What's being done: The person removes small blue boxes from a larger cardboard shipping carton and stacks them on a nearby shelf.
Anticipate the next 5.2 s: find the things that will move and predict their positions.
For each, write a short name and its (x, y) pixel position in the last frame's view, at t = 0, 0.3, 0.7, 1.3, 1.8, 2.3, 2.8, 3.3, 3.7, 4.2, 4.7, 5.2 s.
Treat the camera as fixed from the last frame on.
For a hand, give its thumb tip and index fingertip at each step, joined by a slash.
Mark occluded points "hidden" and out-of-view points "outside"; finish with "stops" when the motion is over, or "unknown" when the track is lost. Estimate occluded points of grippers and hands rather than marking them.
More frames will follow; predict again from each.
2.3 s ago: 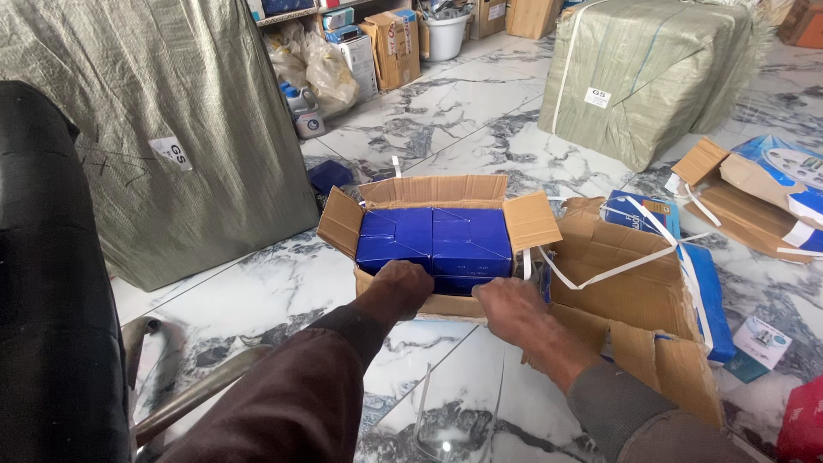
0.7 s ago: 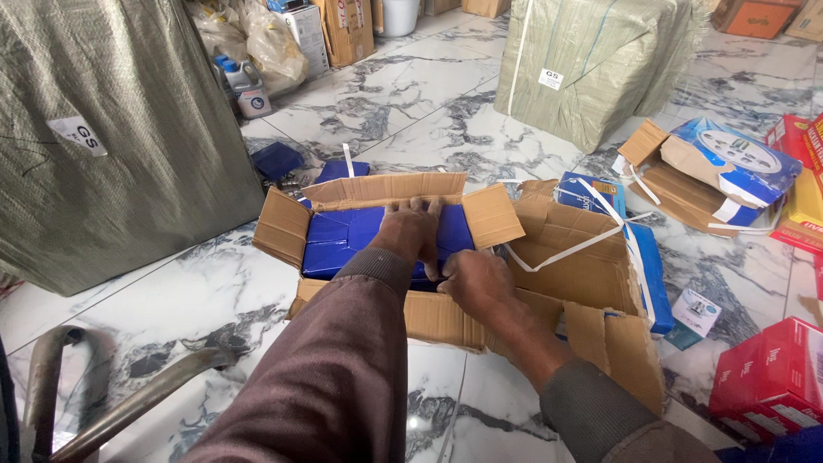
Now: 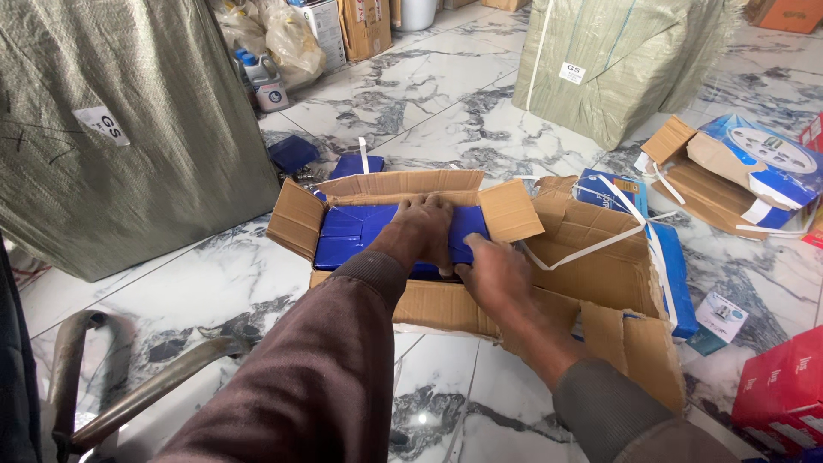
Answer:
small blue box: (445, 238) (443, 237) (447, 245) (455, 255) (462, 253) (458, 248) (450, 230) (449, 230) (451, 234) (456, 230) (455, 230) (451, 224)
left hand: (450, 277)/(446, 212) (436, 278)/(438, 207) (436, 277)/(439, 213) (452, 277)/(458, 234) (440, 286)/(448, 214) (440, 276)/(437, 246) (449, 240)/(449, 216) (437, 254)/(450, 203) (439, 249)/(461, 204) (443, 230)/(451, 189) (444, 218)/(459, 191) (437, 211)/(432, 188)
right hand: (464, 265)/(468, 239) (463, 266)/(458, 239) (459, 279)/(449, 213) (443, 285)/(441, 232) (445, 280)/(451, 250) (438, 259)/(430, 234) (440, 256)/(449, 208) (462, 250)/(469, 214) (466, 258)/(462, 212) (468, 234)/(478, 189) (472, 222)/(490, 186) (464, 241)/(493, 179)

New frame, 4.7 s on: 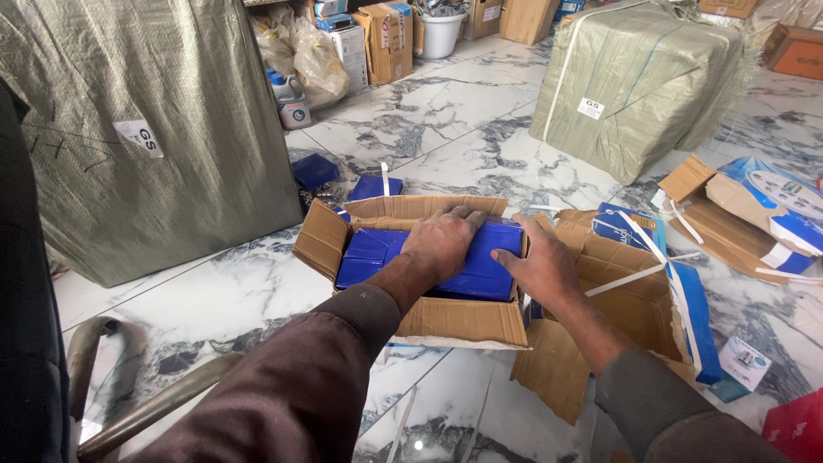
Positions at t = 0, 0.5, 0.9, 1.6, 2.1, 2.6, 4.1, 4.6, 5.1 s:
left hand: (466, 246)/(482, 220) (458, 239)/(455, 215) (457, 284)/(465, 207) (453, 231)/(464, 177) (479, 263)/(488, 219) (530, 248)/(504, 231) (449, 224)/(451, 217) (445, 257)/(444, 246) (435, 259)/(445, 245)
right hand: (494, 252)/(513, 216) (486, 271)/(517, 210) (480, 294)/(509, 216) (506, 277)/(530, 218) (518, 255)/(525, 235) (519, 255)/(518, 236) (483, 281)/(481, 272) (483, 286)/(483, 270) (481, 286)/(487, 269)

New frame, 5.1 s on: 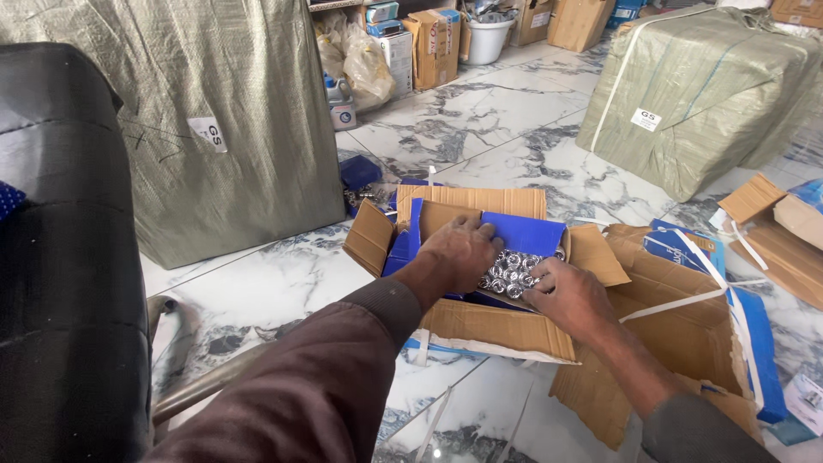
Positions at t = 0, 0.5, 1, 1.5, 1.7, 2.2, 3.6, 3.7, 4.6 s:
left hand: (479, 264)/(490, 251) (494, 288)/(499, 268) (495, 276)/(514, 253) (519, 272)/(531, 231) (507, 270)/(511, 246) (498, 256)/(511, 226) (510, 271)/(517, 224) (511, 265)/(516, 222) (506, 235)/(506, 237)
right hand: (525, 295)/(531, 278) (526, 295)/(529, 278) (525, 296)/(527, 280) (521, 297)/(529, 280) (519, 296)/(529, 278) (526, 283)/(541, 260) (521, 279)/(530, 230) (519, 276)/(530, 230) (540, 261)/(542, 236)

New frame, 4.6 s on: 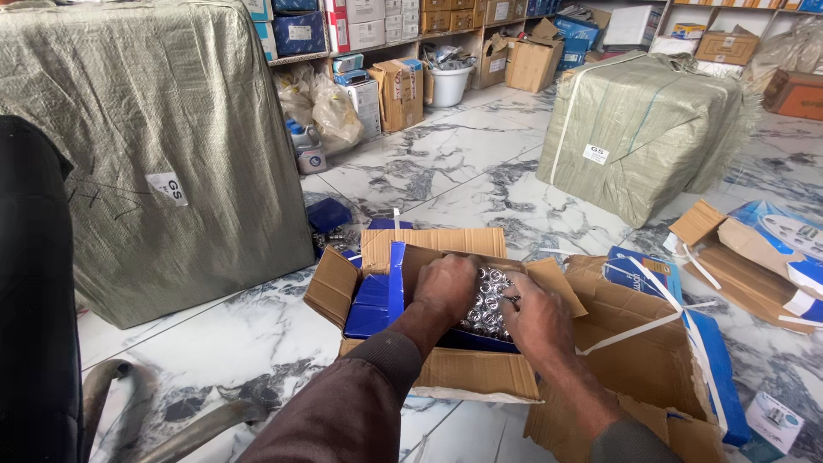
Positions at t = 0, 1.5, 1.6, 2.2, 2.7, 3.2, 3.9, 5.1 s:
small chrome fitting: hidden (488, 278) (485, 272) (482, 272) (489, 265) (482, 263) (478, 258) (480, 275)
left hand: (468, 278)/(469, 280) (480, 277)/(484, 276) (473, 273)/(479, 267) (475, 278)/(479, 268) (478, 271)/(482, 261) (478, 262)/(482, 261) (485, 272)/(474, 268) (480, 280)/(487, 275)
right hand: (505, 301)/(504, 275) (479, 290)/(490, 268) (483, 284)/(490, 264) (483, 284)/(485, 268) (488, 272)/(491, 263) (485, 259)/(495, 261) (492, 270)/(493, 259) (485, 294)/(483, 267)

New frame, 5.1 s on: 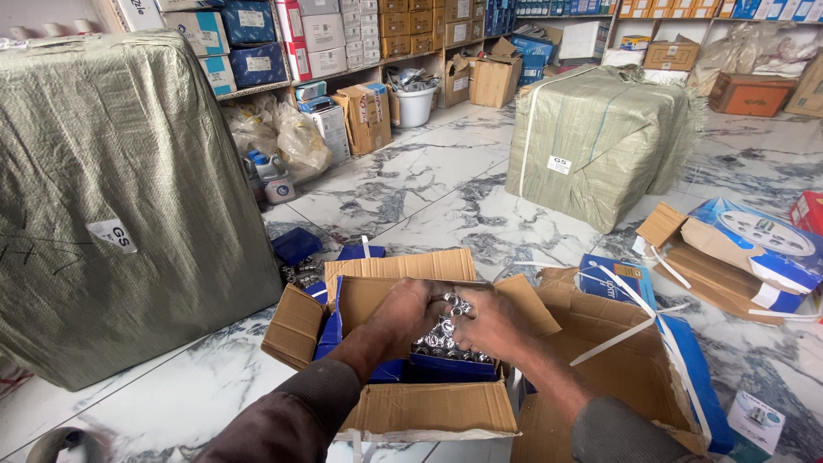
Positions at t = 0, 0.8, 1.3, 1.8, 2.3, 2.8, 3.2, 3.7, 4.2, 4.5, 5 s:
left hand: (450, 308)/(457, 303) (447, 294)/(451, 287) (442, 361)/(445, 310) (442, 322)/(448, 309) (405, 286)/(396, 274) (443, 280)/(428, 273) (470, 294)/(457, 284) (495, 308)/(491, 284) (494, 307)/(486, 292) (492, 309)/(495, 288) (471, 318)/(469, 279)
right hand: (457, 322)/(453, 293) (463, 295)/(457, 287) (454, 343)/(464, 327) (478, 343)/(479, 322) (468, 335)/(471, 313) (443, 308)/(433, 299) (498, 305)/(480, 308) (504, 318)/(500, 312) (494, 329)/(499, 321) (499, 326)/(505, 314) (478, 331)/(496, 316)

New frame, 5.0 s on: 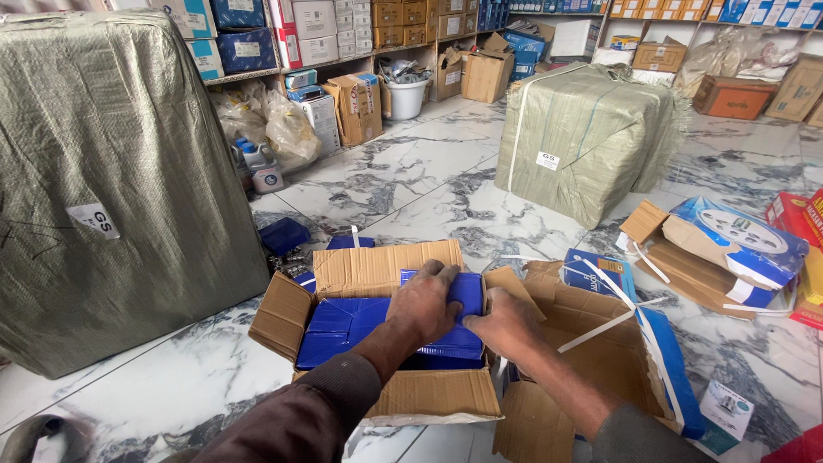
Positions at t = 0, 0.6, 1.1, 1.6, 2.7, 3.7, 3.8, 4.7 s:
small blue box: (440, 318) (440, 317) (441, 315) (442, 316) (780, 304) outside outside outside
left hand: (457, 306)/(456, 269) (436, 296)/(403, 261) (442, 288)/(402, 286) (446, 284)/(405, 274) (685, 205)/(697, 241) outside outside outside
right hand: (464, 319)/(482, 305) (443, 328)/(467, 325) (443, 322)/(455, 314) (469, 310)/(461, 300) outside outside outside outside

